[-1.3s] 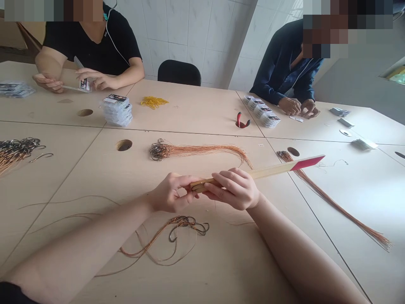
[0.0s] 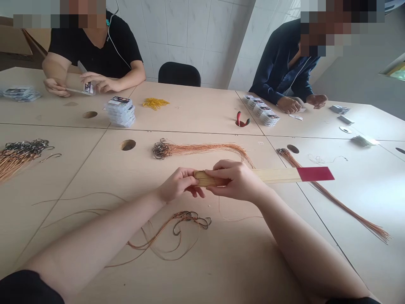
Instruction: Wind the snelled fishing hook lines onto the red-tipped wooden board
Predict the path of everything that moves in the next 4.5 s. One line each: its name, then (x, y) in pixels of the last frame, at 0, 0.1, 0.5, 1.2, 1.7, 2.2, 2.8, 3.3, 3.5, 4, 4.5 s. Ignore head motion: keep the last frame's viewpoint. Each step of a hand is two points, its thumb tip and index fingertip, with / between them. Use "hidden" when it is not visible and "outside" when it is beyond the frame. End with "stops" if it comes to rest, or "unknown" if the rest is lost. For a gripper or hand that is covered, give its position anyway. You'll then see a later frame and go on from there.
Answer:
red-tipped wooden board: (261, 176) (263, 178) (269, 187) (251, 175) (249, 178) (255, 178) (264, 174) (271, 178) (263, 182) (258, 190) (266, 194)
fishing hook with orange line: (199, 176) (200, 177) (203, 182) (199, 172) (197, 174) (199, 174) (222, 162) (206, 167) (198, 172) (191, 174) (193, 177)
left hand: (201, 182)/(206, 185) (200, 182)/(205, 183) (200, 185)/(207, 185) (200, 177)/(205, 180) (199, 178)/(202, 182) (199, 179)/(203, 183) (188, 170)/(201, 174) (188, 170)/(191, 159) (192, 181)/(193, 161) (194, 184)/(194, 159) (193, 185)/(196, 163)
right hand: (213, 186)/(205, 177) (211, 186)/(206, 180) (211, 187)/(221, 194) (209, 182)/(204, 172) (209, 184)/(203, 174) (210, 185)/(204, 177) (238, 181)/(229, 162) (217, 180)/(210, 168) (208, 181)/(205, 176) (200, 184)/(199, 178) (201, 186)/(198, 178)

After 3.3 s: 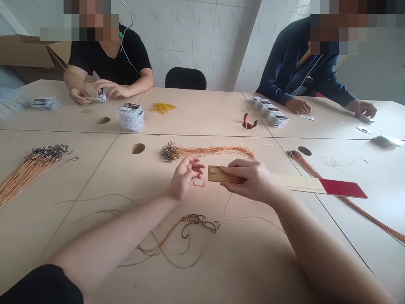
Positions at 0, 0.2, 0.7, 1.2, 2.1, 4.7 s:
red-tipped wooden board: (282, 182) (273, 185) (261, 190) (262, 192) (257, 189) (251, 189)
fishing hook with orange line: (214, 170) (206, 174) (199, 176) (201, 179) (201, 178) (187, 182)
left hand: (196, 172)/(199, 161) (201, 183)/(201, 163) (202, 186)/(202, 161) (201, 187)/(204, 165) (195, 177)/(195, 164) unknown
right hand: (225, 183)/(219, 171) (216, 184)/(213, 179) (208, 186)/(207, 181) (209, 188)/(206, 180) (209, 182)/(208, 183) (198, 186)/(197, 188)

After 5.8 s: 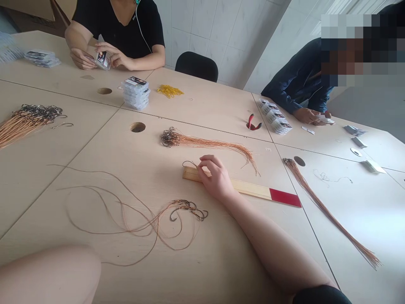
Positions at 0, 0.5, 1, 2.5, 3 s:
fishing hook with orange line: (189, 163) (190, 163) (193, 162) (170, 124) (166, 124)
right hand: (201, 167)/(199, 169) (202, 167)/(199, 169) (206, 168)/(202, 167) (209, 168)/(205, 161) (232, 156)/(231, 159)

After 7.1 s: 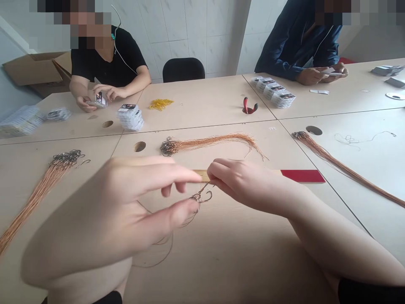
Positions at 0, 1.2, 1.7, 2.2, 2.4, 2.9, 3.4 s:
fishing hook with orange line: (201, 191) (193, 167) (192, 169) (193, 172) (201, 175) (197, 175) (195, 174)
left hand: (182, 197)/(191, 179) (189, 168)/(185, 176) (185, 170)/(185, 177) (187, 173)/(189, 178) (190, 175)/(193, 182) (181, 181)/(194, 181) (181, 184)/(188, 181)

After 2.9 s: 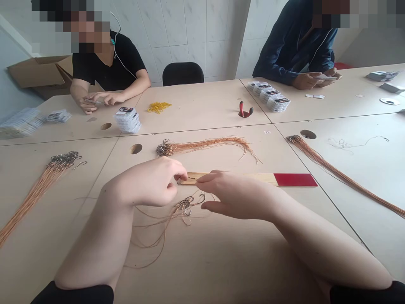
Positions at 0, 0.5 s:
right hand: (205, 204)/(211, 201) (212, 195)/(225, 196)

